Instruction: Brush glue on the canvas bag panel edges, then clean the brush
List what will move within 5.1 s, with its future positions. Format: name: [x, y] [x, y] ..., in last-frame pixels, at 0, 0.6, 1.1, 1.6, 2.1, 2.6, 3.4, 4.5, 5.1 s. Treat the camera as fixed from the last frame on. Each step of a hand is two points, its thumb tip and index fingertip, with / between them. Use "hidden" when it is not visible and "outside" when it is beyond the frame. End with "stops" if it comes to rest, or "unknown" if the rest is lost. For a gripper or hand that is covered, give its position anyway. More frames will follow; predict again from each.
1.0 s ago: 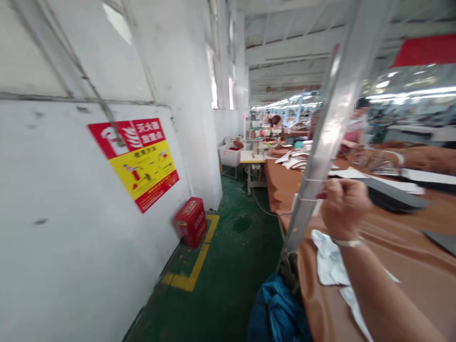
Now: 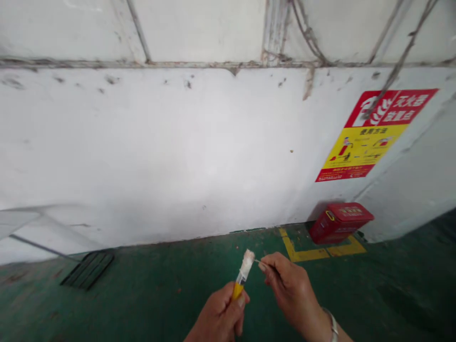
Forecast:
yellow-handled glue brush: [239, 283] [102, 317] [74, 315] [102, 296] [106, 297] [110, 301] [116, 303] [119, 308] [126, 308]
thin metal pick: [259, 261] [150, 256] [132, 260] [114, 264] [122, 251] hidden hidden hidden hidden
left hand: [245, 293]/[248, 305] [97, 322]/[104, 341] [68, 323]/[74, 340] [99, 303]/[104, 318] [105, 302]/[110, 316] [109, 308]/[109, 321] [119, 309]/[115, 321] [121, 308]/[121, 324] [127, 313]/[126, 325]
right hand: [265, 267]/[261, 271] [151, 255]/[154, 262] [110, 257]/[117, 263] [120, 252]/[126, 257] [124, 249]/[130, 252] [122, 259]/[125, 262] [137, 247]/[135, 254] [129, 276]/[130, 282] [129, 275]/[131, 280]

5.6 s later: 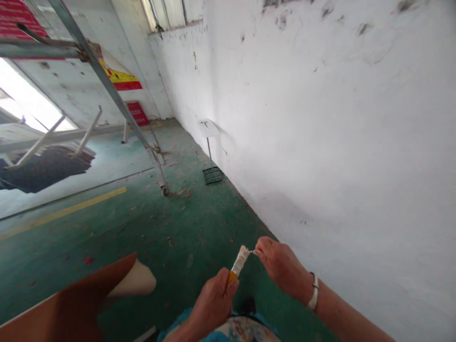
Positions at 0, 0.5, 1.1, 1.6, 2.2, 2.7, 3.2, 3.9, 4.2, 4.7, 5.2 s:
yellow-handled glue brush: [234, 274] [236, 276] [238, 279] [237, 273] [238, 277] [240, 282] [238, 281] [241, 282] stops
thin metal pick: [253, 252] [264, 236] [265, 232] hidden hidden hidden [255, 262] [262, 251] [265, 246] [264, 247] [268, 239]
left hand: [235, 281]/[229, 291] [234, 284]/[230, 292] [236, 285]/[230, 292] [237, 286]/[232, 293] [237, 289]/[233, 296] [238, 292]/[233, 298] [237, 289]/[232, 298] [241, 289]/[236, 298] [238, 291]/[233, 298] [238, 291]/[233, 301] [239, 288]/[235, 302]
right hand: [260, 248]/[261, 253] [266, 235]/[266, 241] [266, 235]/[264, 240] [260, 247]/[257, 250] [260, 247]/[258, 251] [259, 263]/[256, 268] [260, 261]/[262, 267] [261, 262]/[260, 267] [268, 247]/[270, 253] [268, 248]/[269, 254] [272, 243]/[270, 248]

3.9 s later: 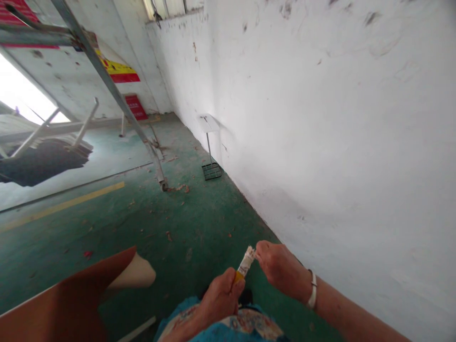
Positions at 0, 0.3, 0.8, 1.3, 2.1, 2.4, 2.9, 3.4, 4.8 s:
thin metal pick: [261, 244] [264, 239] [263, 241] [268, 233] hidden hidden hidden [268, 223] hidden
left hand: [240, 280]/[235, 289] [237, 282]/[232, 289] [237, 283]/[232, 292] [238, 280]/[234, 293] [237, 274]/[233, 285] [238, 274]/[234, 285] [241, 266]/[240, 287] [240, 270]/[238, 287] [238, 273]/[231, 285]
right hand: [260, 254]/[259, 259] [268, 240]/[269, 246] [268, 241]/[268, 247] [271, 237]/[269, 241] [260, 248]/[260, 254] [259, 238]/[257, 242] [259, 246]/[260, 253] [270, 228]/[268, 233] [256, 237]/[254, 240]

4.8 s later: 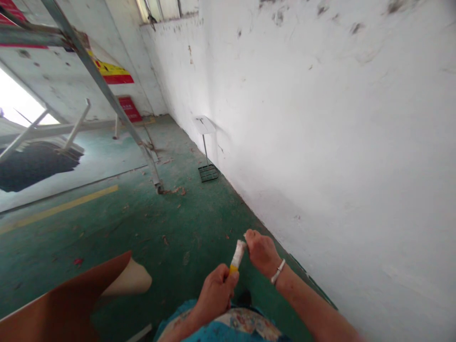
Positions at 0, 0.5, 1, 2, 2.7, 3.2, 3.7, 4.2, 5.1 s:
yellow-handled glue brush: [234, 267] [232, 266] [231, 267] [223, 262] [226, 261] [227, 262] [232, 265] stops
thin metal pick: hidden [243, 247] [247, 243] [232, 241] [236, 240] [248, 236] [258, 221] stops
left hand: [237, 273]/[231, 285] [236, 268]/[230, 280] [233, 272]/[229, 282] [225, 266]/[222, 277] [230, 268]/[225, 278] [228, 262]/[227, 280] [234, 265]/[231, 282] stops
right hand: [254, 237]/[253, 240] [247, 248]/[246, 254] [253, 241]/[254, 247] [236, 242]/[237, 243] [240, 241]/[241, 241] [252, 235]/[254, 242] [260, 224]/[260, 229] [247, 241]/[245, 245] [260, 225]/[262, 230]

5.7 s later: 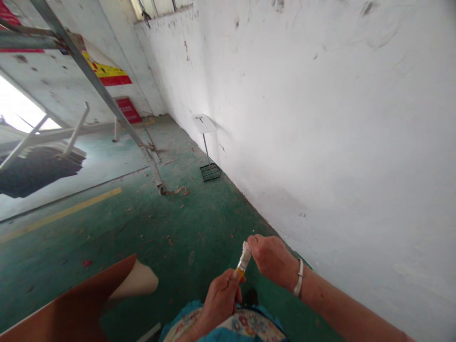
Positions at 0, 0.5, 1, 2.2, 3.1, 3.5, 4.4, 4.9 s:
thin metal pick: [259, 238] [254, 250] [265, 227] [257, 235] [256, 246] [258, 248] [261, 253] [258, 253]
left hand: [239, 268]/[243, 283] [237, 270]/[240, 284] [239, 273]/[239, 288] [234, 268]/[232, 280] [239, 277]/[235, 285] [240, 281]/[236, 287] [239, 279]/[236, 288] [242, 277]/[236, 286]
right hand: [252, 244]/[253, 248] [258, 249]/[260, 254] [267, 228]/[268, 233] [262, 232]/[264, 237] [261, 244]/[263, 251] [263, 241]/[260, 245] [267, 249]/[269, 256] [265, 253]/[265, 259]

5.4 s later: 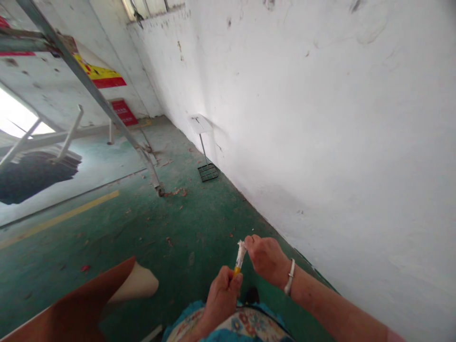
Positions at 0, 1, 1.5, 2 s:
thin metal pick: [253, 251] [252, 250] [262, 226] [253, 232]
right hand: [250, 245]/[250, 250] [256, 248]/[256, 254] [264, 228]/[266, 233] [259, 234]/[258, 238]

